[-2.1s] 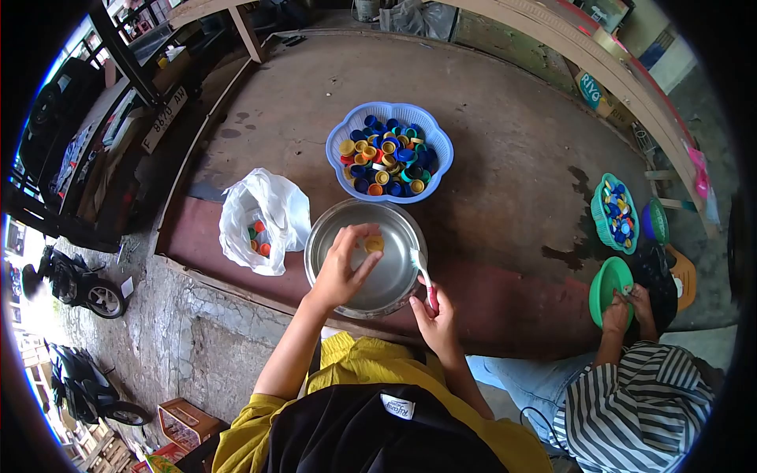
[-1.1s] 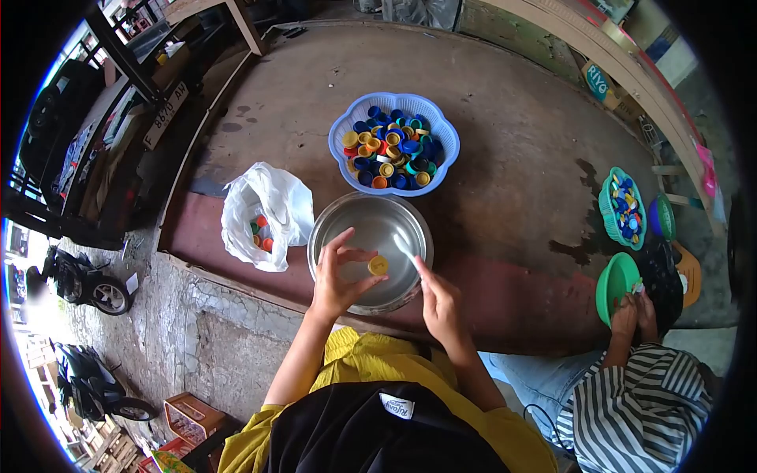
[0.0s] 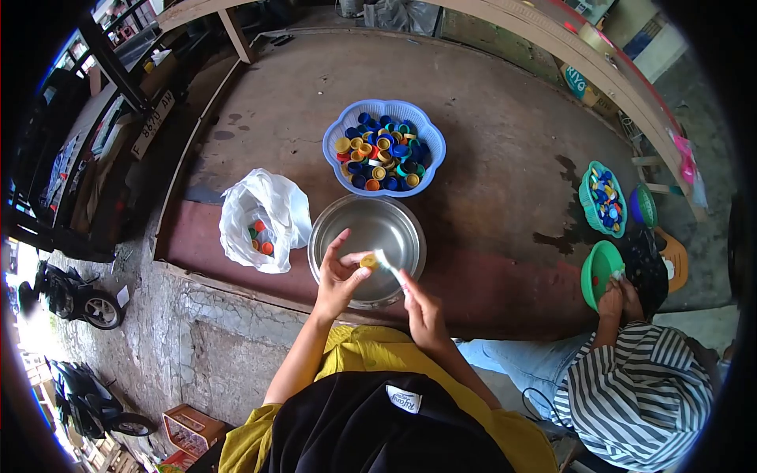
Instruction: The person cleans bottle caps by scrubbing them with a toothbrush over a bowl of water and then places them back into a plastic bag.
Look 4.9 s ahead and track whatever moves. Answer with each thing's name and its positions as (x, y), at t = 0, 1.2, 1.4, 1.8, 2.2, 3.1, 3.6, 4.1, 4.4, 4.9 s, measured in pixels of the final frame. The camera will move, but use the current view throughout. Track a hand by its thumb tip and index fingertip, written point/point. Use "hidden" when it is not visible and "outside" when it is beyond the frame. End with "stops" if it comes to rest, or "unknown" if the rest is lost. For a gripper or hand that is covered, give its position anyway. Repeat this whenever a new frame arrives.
toothbrush with white head and pink handle: (396, 273) (409, 253) (404, 254) (391, 268) (404, 254) (401, 253) (403, 250) (405, 251) (408, 255) (400, 257)
left hand: (370, 270)/(349, 232) (373, 261)/(349, 224) (373, 264)/(348, 223) (370, 265)/(338, 220) (370, 263)/(330, 217) (372, 268)/(329, 217) (371, 268)/(331, 215) (369, 267)/(334, 212) (371, 268)/(335, 214) (364, 271)/(326, 223)
right hand: (409, 293)/(401, 269) (418, 276)/(409, 251) (415, 276)/(407, 251) (413, 287)/(399, 265) (419, 277)/(410, 250) (418, 277)/(407, 253) (418, 273)/(407, 248) (416, 272)/(409, 246) (418, 276)/(410, 251) (416, 279)/(407, 253)

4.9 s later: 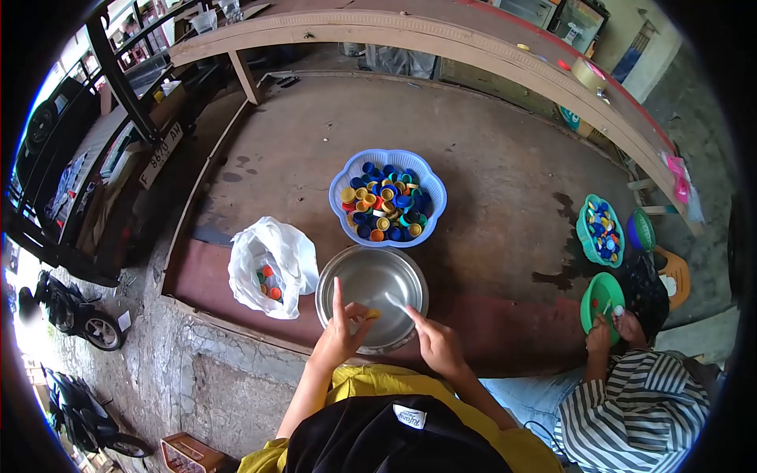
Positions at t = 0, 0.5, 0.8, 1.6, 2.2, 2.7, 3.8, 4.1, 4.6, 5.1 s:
toothbrush with white head and pink handle: (403, 309) (403, 304) (407, 306) (411, 302) (390, 309) (386, 314) (385, 307) (391, 301) (386, 317) (411, 311)
yellow bottle cap: (371, 315) (376, 314) (374, 315) (377, 309) (373, 299) (369, 296) (368, 305) (364, 303) (366, 305) (375, 250)
left hand: (369, 321)/(334, 278) (372, 323)/(337, 277) (373, 324)/(333, 277) (373, 315)/(360, 284) (371, 308)/(371, 291) (360, 303)/(371, 295) (350, 297)/(374, 302) (349, 300)/(371, 303) (352, 300)/(373, 303) (372, 252)/(376, 246)
right hand: (418, 328)/(409, 305) (417, 325)/(407, 301) (417, 327)/(411, 303) (415, 324)/(410, 300) (401, 328)/(397, 307) (404, 335)/(393, 312) (399, 331)/(395, 305) (400, 322)/(397, 296) (399, 337)/(391, 315) (419, 331)/(415, 310)

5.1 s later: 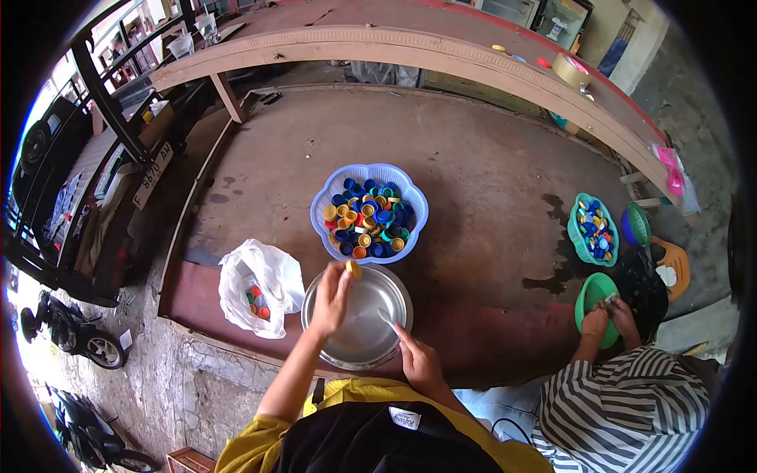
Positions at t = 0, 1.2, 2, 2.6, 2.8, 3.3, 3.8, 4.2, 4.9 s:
toothbrush with white head and pink handle: (394, 326) (345, 344) (328, 337) (308, 335) (326, 336) (334, 325) (366, 333) (396, 349) (416, 367)
green bottle cap: hidden hidden hidden hidden hidden hidden (243, 291) (314, 332) (358, 326)
left hand: (349, 272)/(354, 265) (253, 323)/(251, 319) (266, 322)/(260, 304) (255, 308)/(256, 299) (263, 308)/(261, 296) (264, 301)/(262, 291) (248, 302)/(232, 276) (320, 340)/(316, 324) (357, 335)/(364, 303)
right hand: (402, 345)/(397, 325) (354, 361)/(350, 340) (330, 356)/(335, 336) (303, 351)/(311, 333) (320, 352)/(328, 336) (329, 342)/(338, 324) (359, 350)/(368, 332) (388, 364)/(397, 348) (410, 384)/(419, 369)

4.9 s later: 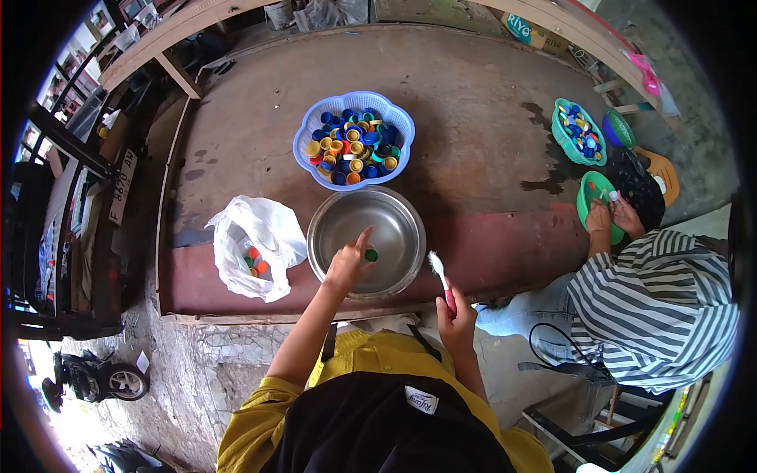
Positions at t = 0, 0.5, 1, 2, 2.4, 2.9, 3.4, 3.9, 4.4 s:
toothbrush with white head and pink handle: (444, 279) (445, 282) (423, 277) (420, 288) (421, 283) (427, 275) (413, 256) (380, 256) (372, 257)
green bottle cap: (370, 254) (375, 256) (374, 249) (357, 243) (369, 255) (359, 256) (362, 239) stops
left hand: (371, 265)/(371, 228) (376, 264)/(375, 247) (375, 260)/(375, 240) (357, 254)/(355, 240) (370, 265)/(373, 231) (363, 264)/(363, 232) (363, 255)/(324, 199) (364, 255)/(326, 196) (362, 255)/(320, 193)
right hand: (442, 299)/(447, 281) (444, 302)/(448, 283) (421, 298)/(425, 279) (413, 308)/(421, 290) (417, 305)/(426, 284) (423, 295)/(433, 274) (420, 280)/(419, 254) (401, 277)/(384, 254) (400, 272)/(380, 249)

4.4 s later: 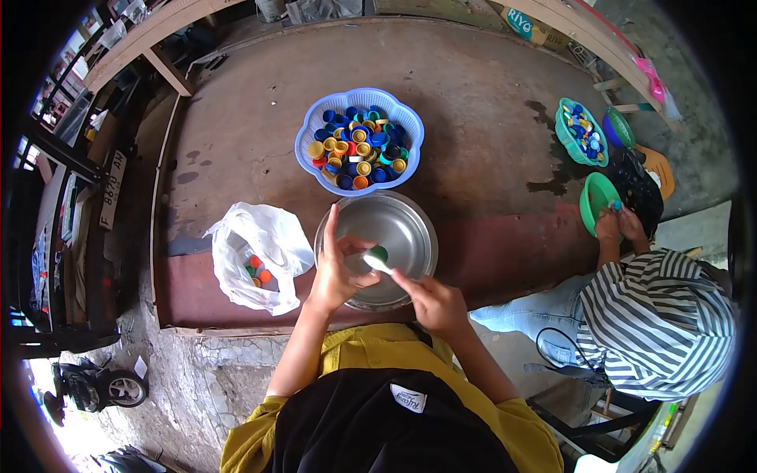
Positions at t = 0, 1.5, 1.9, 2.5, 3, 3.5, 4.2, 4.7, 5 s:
toothbrush with white head and pink handle: (389, 272) (397, 264) (411, 258) (408, 258) (398, 254) (391, 266) (405, 258) (409, 245) (412, 240)
left hand: (378, 270)/(333, 205) (371, 261)/(340, 209) (367, 262)/(343, 213) (363, 252)/(363, 222) (362, 253)/(361, 232) (368, 255)/(368, 240) (363, 255)/(369, 241) (361, 254)/(378, 240) (363, 255)/(383, 238)
right hand: (418, 286)/(400, 265) (410, 285)/(402, 263) (420, 274)/(412, 249) (420, 284)/(414, 255) (413, 284)/(403, 252) (411, 291)/(396, 264) (419, 285)/(411, 256) (429, 272)/(417, 244) (409, 267)/(407, 237)

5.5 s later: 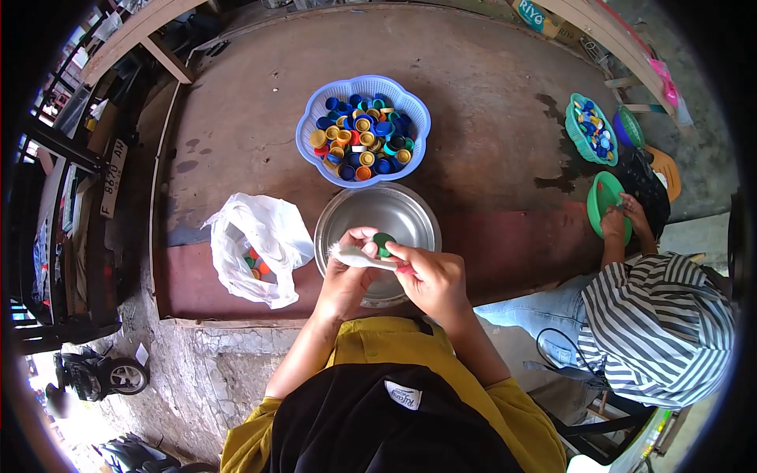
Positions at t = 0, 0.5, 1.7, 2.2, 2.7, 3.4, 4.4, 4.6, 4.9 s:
toothbrush with white head and pink handle: (378, 263) (393, 261) (417, 247) (420, 239) (415, 238) (407, 253) (398, 264) (424, 247) (419, 255)
green bottle cap: (383, 244) (377, 235) (375, 243) (367, 244) (373, 244) (373, 249) (369, 254) (372, 247) (374, 247)
left hand: (365, 246)/(373, 228) (354, 233)/(380, 221) (371, 255)/(324, 202) (373, 253)/(314, 202) (377, 254)/(321, 198) (374, 260)/(321, 205) (372, 263)/(318, 205) (373, 260)/(318, 200) (375, 259)/(316, 196)
right hand: (392, 265)/(390, 243) (414, 281)/(404, 255) (424, 271)/(417, 242) (428, 268)/(420, 239) (424, 266)/(418, 237) (420, 274)/(415, 249) (416, 283)/(404, 261) (424, 273)/(420, 247) (431, 276)/(421, 250)

